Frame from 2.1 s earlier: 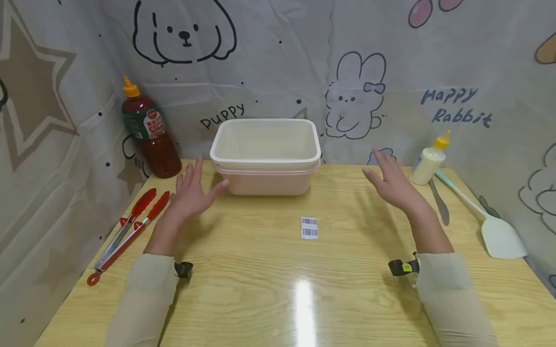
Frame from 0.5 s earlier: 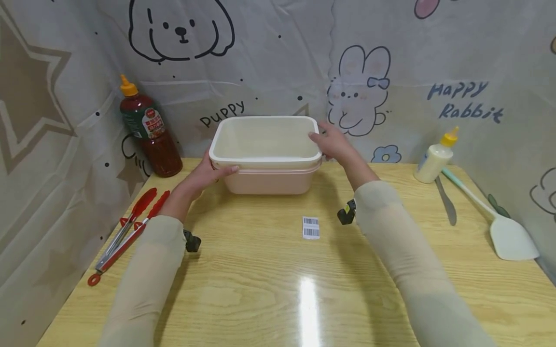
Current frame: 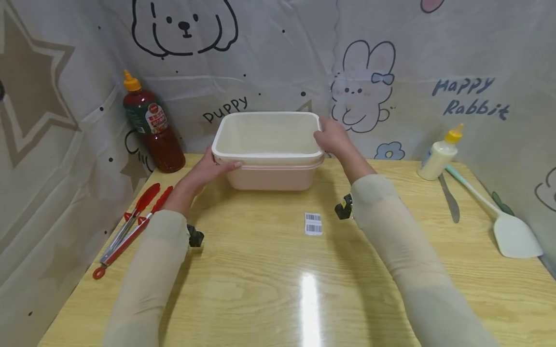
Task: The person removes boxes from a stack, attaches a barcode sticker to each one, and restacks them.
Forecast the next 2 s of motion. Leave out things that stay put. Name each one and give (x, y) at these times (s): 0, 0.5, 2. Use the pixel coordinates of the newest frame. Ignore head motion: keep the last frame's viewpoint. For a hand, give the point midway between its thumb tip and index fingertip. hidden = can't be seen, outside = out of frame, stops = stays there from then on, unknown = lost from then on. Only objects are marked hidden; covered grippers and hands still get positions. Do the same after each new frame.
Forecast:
white plastic box: (268, 139) (268, 138) (278, 108)
right hand: (317, 125) (317, 123) (337, 82)

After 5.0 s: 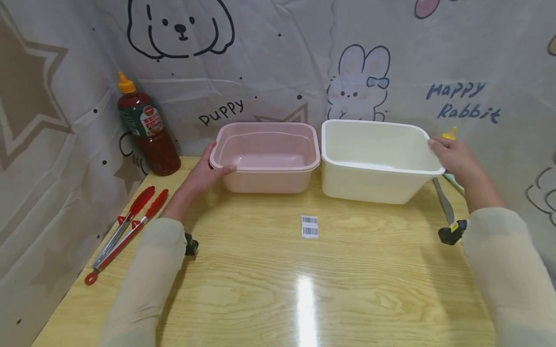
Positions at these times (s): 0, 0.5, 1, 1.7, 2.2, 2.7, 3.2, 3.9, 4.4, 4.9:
right hand: (427, 138) (419, 154) (416, 151) (421, 150) (435, 140) (382, 163) (339, 191) (317, 217) (312, 226) (312, 225)

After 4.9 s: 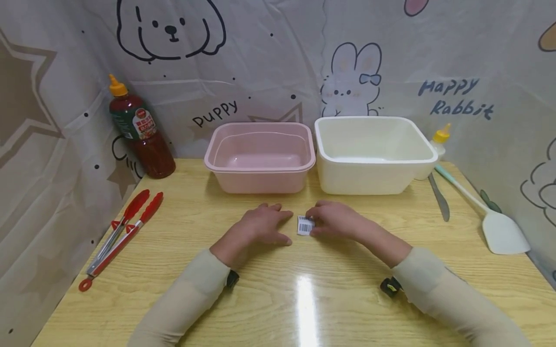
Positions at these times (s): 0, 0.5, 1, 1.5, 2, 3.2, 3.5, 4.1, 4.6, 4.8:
barcode sticker: (305, 228) (305, 232) (306, 221) (301, 209) (297, 201) (293, 198) (292, 199) (295, 198) (297, 196) (298, 195)
white backing sheet with barcode sticker: (306, 224) (305, 224) (306, 218) (302, 208) (298, 200) (291, 206) (290, 208) (293, 209) stops
right hand: (308, 225) (307, 224) (305, 219) (302, 210) (297, 204) (295, 197) (295, 196) (298, 194) stops

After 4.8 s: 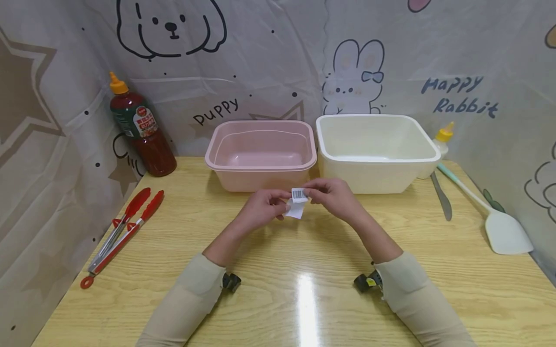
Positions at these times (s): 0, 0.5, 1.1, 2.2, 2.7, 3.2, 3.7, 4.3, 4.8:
barcode sticker: (299, 194) (300, 191) (301, 192) (276, 189) (264, 187) (259, 184) stops
white backing sheet with barcode sticker: (295, 209) (294, 221) (291, 237) stops
left hand: (290, 203) (290, 212) (289, 226) (269, 189) (257, 187) (252, 185) stops
right hand: (302, 190) (303, 189) (304, 188) (282, 185) (272, 186) (266, 185) stops

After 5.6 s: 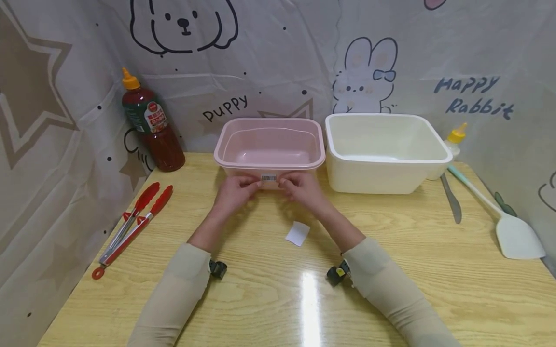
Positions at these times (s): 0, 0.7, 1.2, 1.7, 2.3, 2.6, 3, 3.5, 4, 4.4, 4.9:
left hand: (261, 182) (267, 182) (269, 182) (268, 181) (269, 182) (265, 181) (270, 185) stops
right hand: (278, 181) (275, 183) (274, 184) (269, 185) (268, 186) (269, 184) (269, 188) (269, 186) stops

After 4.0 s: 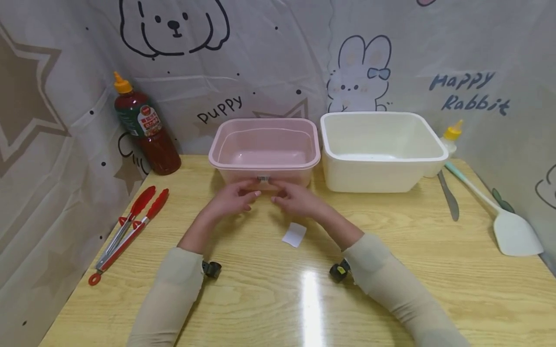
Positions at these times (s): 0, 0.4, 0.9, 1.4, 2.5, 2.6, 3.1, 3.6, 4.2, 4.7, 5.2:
white backing sheet with barcode sticker: (295, 234) (295, 234) (295, 234) (295, 234) (295, 234) (295, 234) (295, 234) (295, 234) (301, 224) (312, 206) (307, 197)
left hand: (261, 186) (263, 184) (265, 186) (260, 186) (266, 186) (266, 184) (259, 188) (282, 203) (291, 203) (306, 205) (300, 198)
right hand: (269, 189) (269, 185) (268, 187) (270, 188) (268, 188) (268, 186) (282, 191) (293, 211) (303, 218) (312, 207) (311, 201)

